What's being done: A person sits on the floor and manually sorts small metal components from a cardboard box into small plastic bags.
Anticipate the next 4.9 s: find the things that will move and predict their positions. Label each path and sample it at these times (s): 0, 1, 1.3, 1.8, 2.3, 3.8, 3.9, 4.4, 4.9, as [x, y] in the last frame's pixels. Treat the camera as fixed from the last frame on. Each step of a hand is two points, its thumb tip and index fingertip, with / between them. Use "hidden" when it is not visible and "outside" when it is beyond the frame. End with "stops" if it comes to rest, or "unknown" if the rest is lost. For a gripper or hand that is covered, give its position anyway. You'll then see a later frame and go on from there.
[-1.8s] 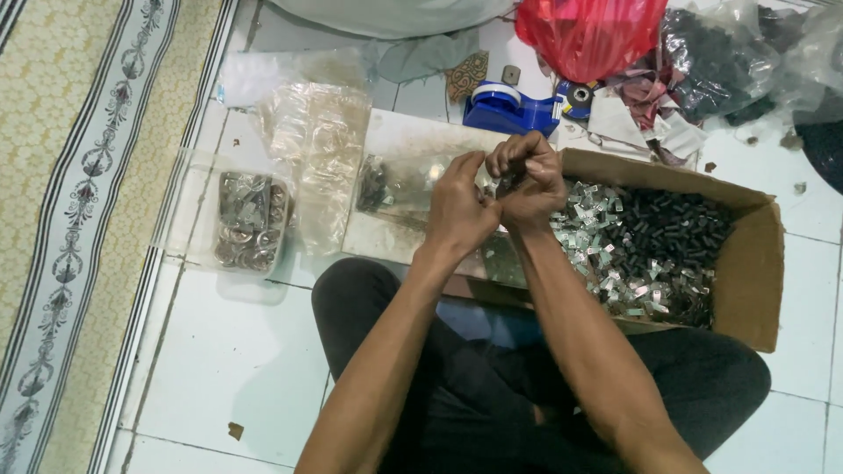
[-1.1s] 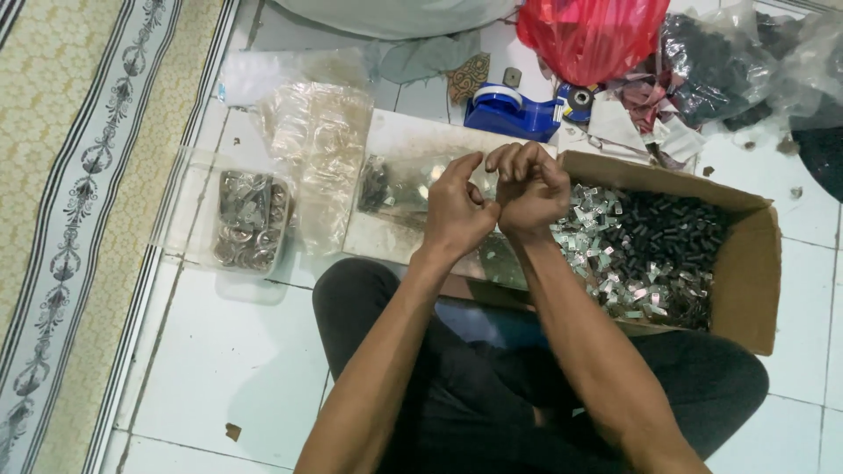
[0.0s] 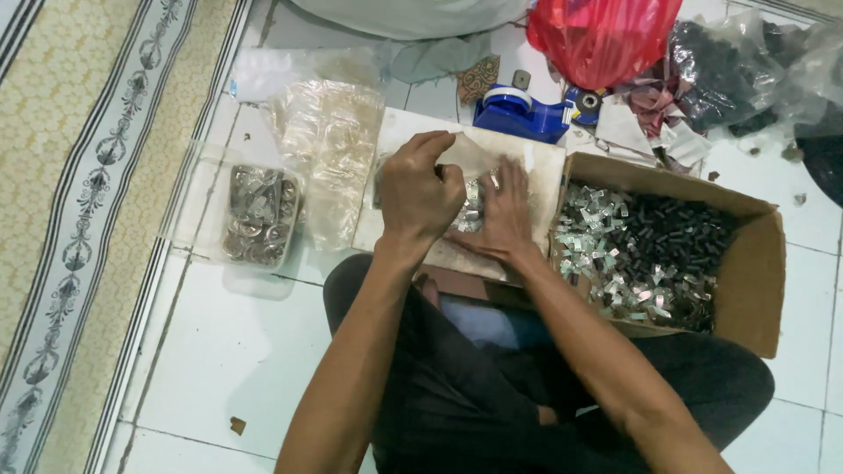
handful of small silver metal clips: [474, 208] [465, 202] [475, 203] [487, 200] [498, 196] [546, 180] [543, 180] [537, 180] [506, 214]
left hand: [440, 171]/[453, 139] [422, 165]/[434, 127] [440, 171]/[454, 137] [477, 192]/[492, 159] [488, 208]/[497, 176] [513, 205]/[514, 163] [514, 206]/[514, 164] [507, 201]/[502, 159] [486, 185]/[483, 140]
right hand: [444, 234]/[479, 168] [433, 221]/[444, 190] [450, 224]/[462, 198] [454, 208]/[472, 201] [508, 160]/[504, 184] [573, 145]/[560, 166] [566, 142]/[558, 167] [556, 165]/[543, 142] [506, 175]/[504, 163]

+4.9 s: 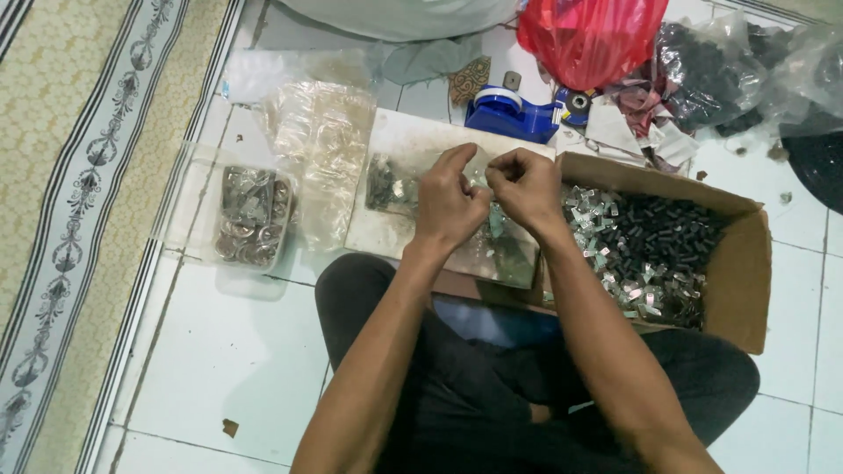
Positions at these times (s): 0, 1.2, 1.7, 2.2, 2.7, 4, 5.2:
clear plastic bag of metal clips: [419, 184] [432, 179] [431, 189] [425, 191] [425, 192] [424, 192] [425, 158]
handful of small silver metal clips: [495, 217] [485, 197] [487, 201] [507, 190] [555, 183] [515, 176] [469, 206]
left hand: [474, 189]/[470, 145] [465, 175]/[473, 180] [480, 191]/[488, 167] [477, 193]/[487, 170] [489, 205]/[489, 167] [486, 212]/[484, 161] [422, 169]/[429, 160]
right hand: [495, 180]/[492, 168] [470, 214]/[482, 191] [470, 189]/[484, 188] [525, 154]/[514, 178] [595, 131]/[585, 159] [524, 162]/[515, 166] [447, 141]/[449, 134]

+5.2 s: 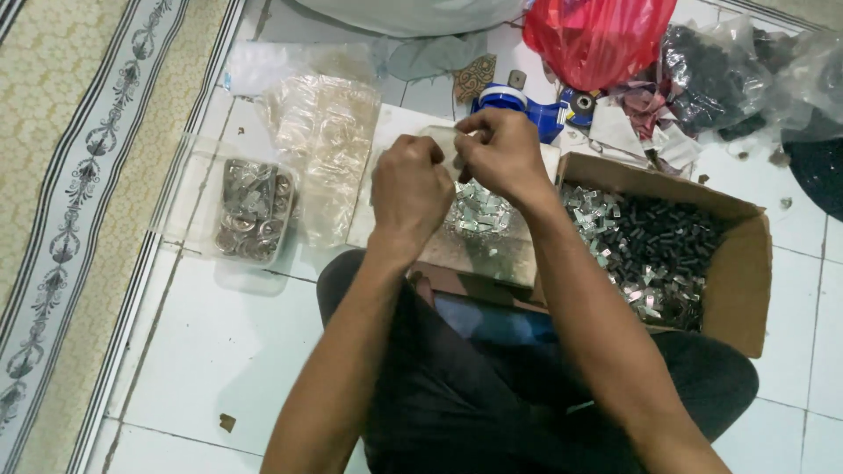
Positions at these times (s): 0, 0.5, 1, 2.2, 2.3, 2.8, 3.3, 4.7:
clear plastic bag of metal clips: [432, 158] [409, 118] [446, 166] [401, 141] [389, 134] [433, 172] [436, 179] [426, 179]
handful of small silver metal clips: [478, 209] [478, 209] [469, 217] [474, 202] [472, 202] [499, 204] [529, 203] [517, 184]
left hand: [429, 169]/[436, 160] [386, 118]/[390, 92] [449, 164]/[454, 137] [399, 142]/[394, 104] [382, 139]/[376, 101] [470, 177]/[480, 143] [492, 210]/[505, 178] [484, 205]/[488, 160]
right hand: [455, 141]/[457, 134] [431, 102]/[433, 77] [438, 231]/[466, 181] [474, 189]/[476, 197] [475, 188]/[479, 200] [525, 158]/[508, 193] [552, 153]/[548, 184] [540, 157]/[523, 177]

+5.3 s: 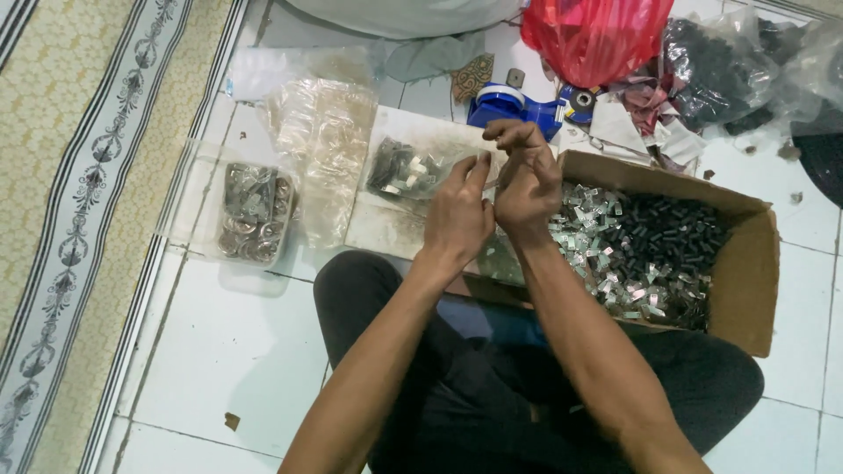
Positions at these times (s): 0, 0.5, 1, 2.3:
handful of small silver metal clips: [502, 191] [495, 204] [478, 206] [508, 192]
left hand: [482, 205]/[486, 153] [471, 192]/[475, 145] [437, 167]/[440, 123] [472, 199]/[486, 162]
right hand: [539, 158]/[498, 144] [485, 171]/[495, 110] [453, 232]/[493, 170] [532, 144]/[518, 174]

